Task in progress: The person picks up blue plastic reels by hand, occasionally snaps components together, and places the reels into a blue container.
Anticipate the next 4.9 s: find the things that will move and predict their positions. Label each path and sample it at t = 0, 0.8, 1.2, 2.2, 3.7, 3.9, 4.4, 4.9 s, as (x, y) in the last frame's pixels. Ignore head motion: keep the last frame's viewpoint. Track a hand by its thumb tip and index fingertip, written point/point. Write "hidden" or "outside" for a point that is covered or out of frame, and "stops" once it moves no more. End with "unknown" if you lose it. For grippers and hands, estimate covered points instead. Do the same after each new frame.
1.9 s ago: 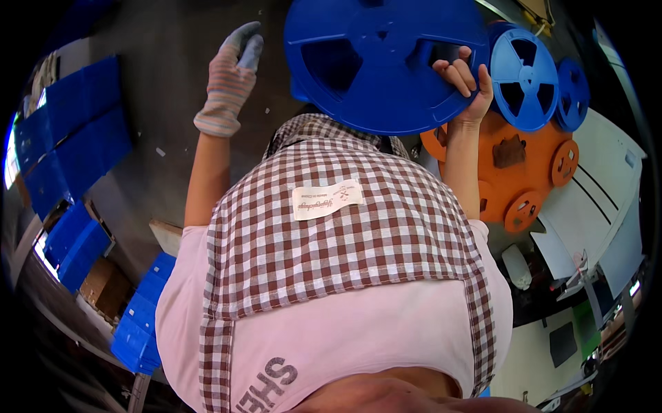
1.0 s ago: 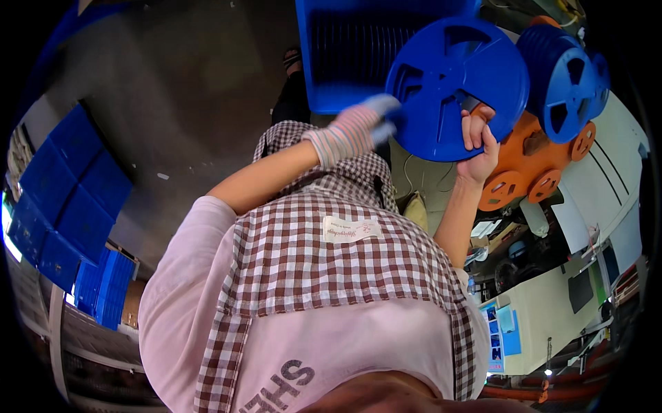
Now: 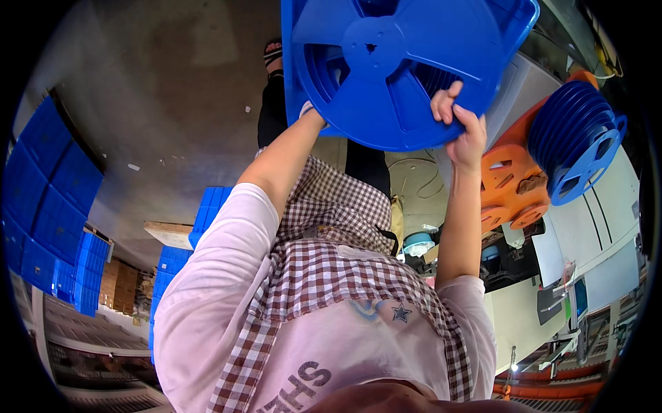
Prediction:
small bunch of blue plastic reels: (395, 52) (329, 51) hidden hidden hidden hidden hidden hidden
blue plastic reel: (586, 166) (586, 166) (586, 166) (554, 151) (348, 71) (351, 71) (351, 71) hidden
left hand: (339, 97)/(327, 90) (327, 126)/(327, 120) (317, 87)/(300, 70) (321, 98)/(304, 82) (344, 154)/(339, 146) (337, 158)/(330, 154) (347, 102)/(345, 84) (418, 116)/(438, 103)
right hand: (460, 110)/(450, 92) (320, 102)/(330, 91) (531, 182)/(549, 183) (559, 236)/(560, 232) (335, 102)/(337, 98) (336, 117)/(341, 110) (350, 133)/(360, 115) (442, 180)/(452, 168)

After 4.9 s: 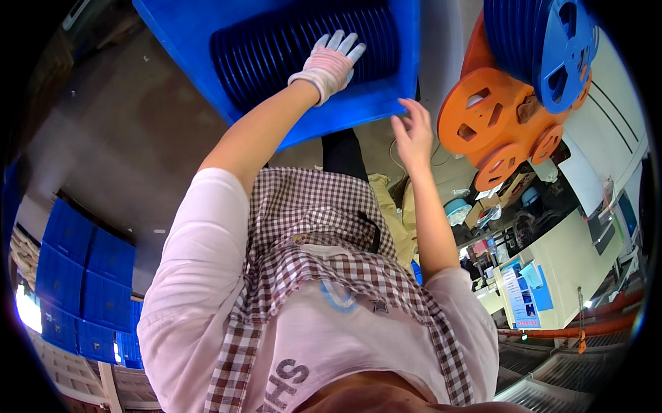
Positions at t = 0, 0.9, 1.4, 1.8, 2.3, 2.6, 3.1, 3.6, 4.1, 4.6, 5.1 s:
left hand: (347, 67)/(360, 45) (310, 106)/(317, 87) (247, 112)/(250, 96) (246, 101)/(256, 83) (262, 94)/(273, 79) (266, 88)/(279, 72) (277, 84)/(292, 71) (285, 78)/(306, 60) (297, 78)/(321, 58) (325, 70)/(333, 58) (337, 64)/(350, 51)
right hand: (396, 119)/(403, 102) (473, 81)/(490, 91) (479, 83)/(495, 91) (479, 84)/(494, 92) (477, 87)/(493, 96) (475, 87)/(492, 96) (471, 95)/(490, 101) (467, 119)/(485, 118) (346, 199)/(354, 201) (332, 191)/(348, 195) (332, 190)/(346, 194)

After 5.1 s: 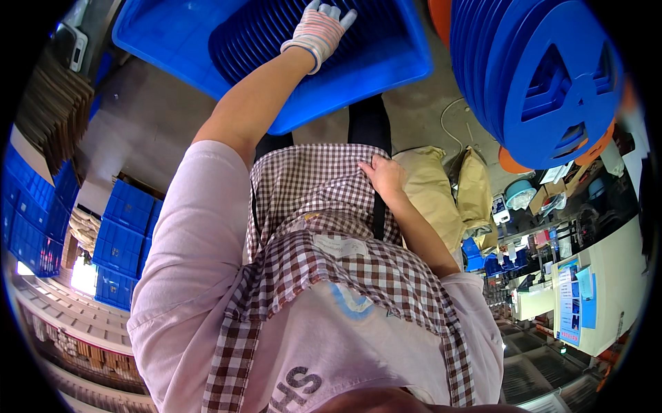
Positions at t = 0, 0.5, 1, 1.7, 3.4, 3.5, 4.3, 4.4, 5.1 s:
small bunch of blue plastic reels: (563, 88) (563, 88) (563, 88) (563, 88) outside outside (360, 5) (368, 9) (367, 20)
left hand: (334, 31)/(348, 14) (328, 32)/(347, 16) (355, 20)/(369, 2) (349, 13)/(365, 0) (348, 32)/(369, 12) (348, 33)/(368, 13) (286, 156)/(285, 142) (286, 164)/(282, 153) (289, 158)/(287, 150)
right hand: (360, 165)/(376, 169) (358, 165)/(374, 169) (356, 166)/(372, 170) (428, 183)/(438, 178) (466, 7)/(451, 0) outside (362, 15)/outside (365, 16)/outside (349, 61)/(354, 42)

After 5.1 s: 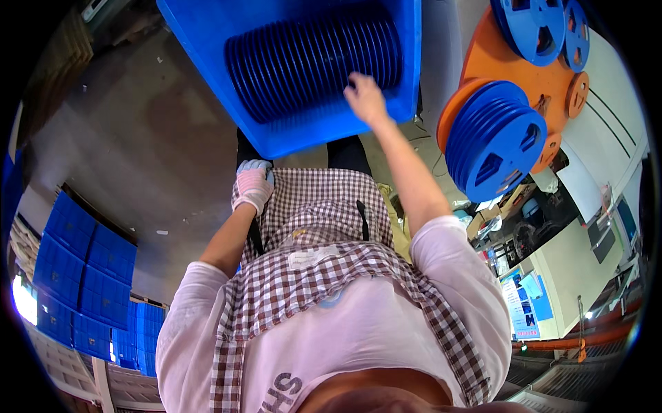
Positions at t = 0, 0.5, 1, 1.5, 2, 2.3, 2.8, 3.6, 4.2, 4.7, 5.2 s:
left hand: (270, 173)/(268, 165) (271, 148)/(271, 140) (252, 119)/(259, 100) (248, 111)/(263, 90) (258, 105)/(275, 87) (267, 98)/(283, 78) (287, 92)/(294, 78) (308, 83)/(314, 74) (325, 74)/(332, 65) (325, 74)/(332, 64) (332, 71)/(336, 62)
right hand: (345, 92)/(351, 77) (340, 192)/(359, 164) (334, 192)/(359, 160) (333, 191)/(356, 162) (330, 191)/(353, 163) stops

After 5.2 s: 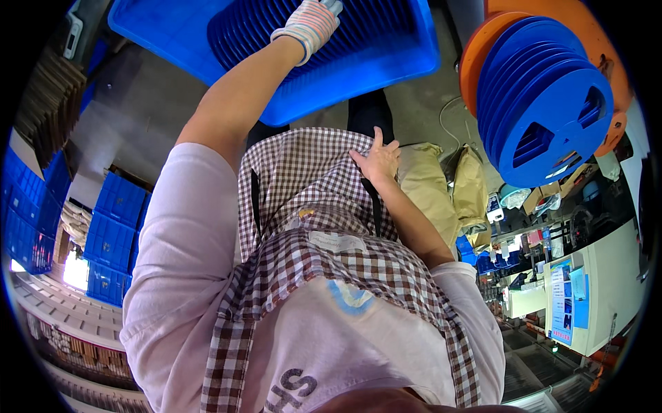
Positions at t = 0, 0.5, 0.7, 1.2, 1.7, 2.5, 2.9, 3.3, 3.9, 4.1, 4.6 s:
left hand: (329, 24)/(335, 13) (344, 15)/(352, 3) (349, 19)/(357, 8) (366, 6)/outside (369, 6)/outside (368, 8)/outside (367, 10)/outside outside (325, 104)/(328, 85) (283, 138)/(278, 121) (288, 141)/(282, 132)

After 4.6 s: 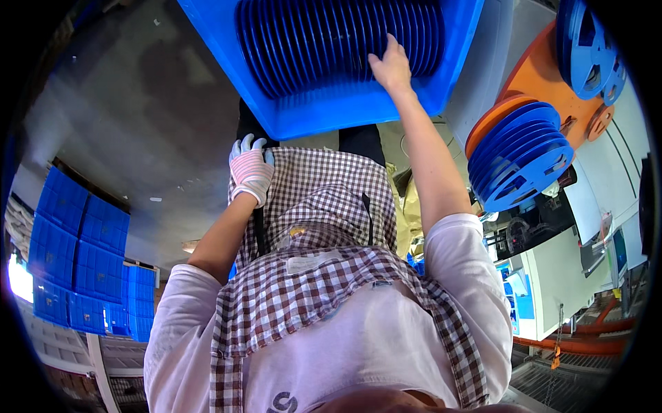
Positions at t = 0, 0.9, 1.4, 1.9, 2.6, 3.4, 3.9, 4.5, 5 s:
stack of blue plastic reels: (519, 158) (519, 158) (519, 158) (519, 158) (519, 158) (519, 158) (503, 150) (507, 159) (488, 191)
left hand: (268, 153)/(262, 142) (273, 150)/(269, 143) (275, 148)/(271, 141) (278, 149)/(273, 143) (278, 148)/(272, 142) (257, 155)/(249, 141) (252, 157)/(248, 148) (314, 140)/(310, 122) (460, 223)/(446, 154)
right hand: (370, 56)/(390, 35) (370, 28)/(397, 21) (354, 66)/(359, 53) (306, 75)/(305, 62) (304, 67)/(301, 40) (440, 164)/(455, 154) (443, 128)/(457, 123) (470, 146)/(482, 133) (396, 192)/(415, 145)

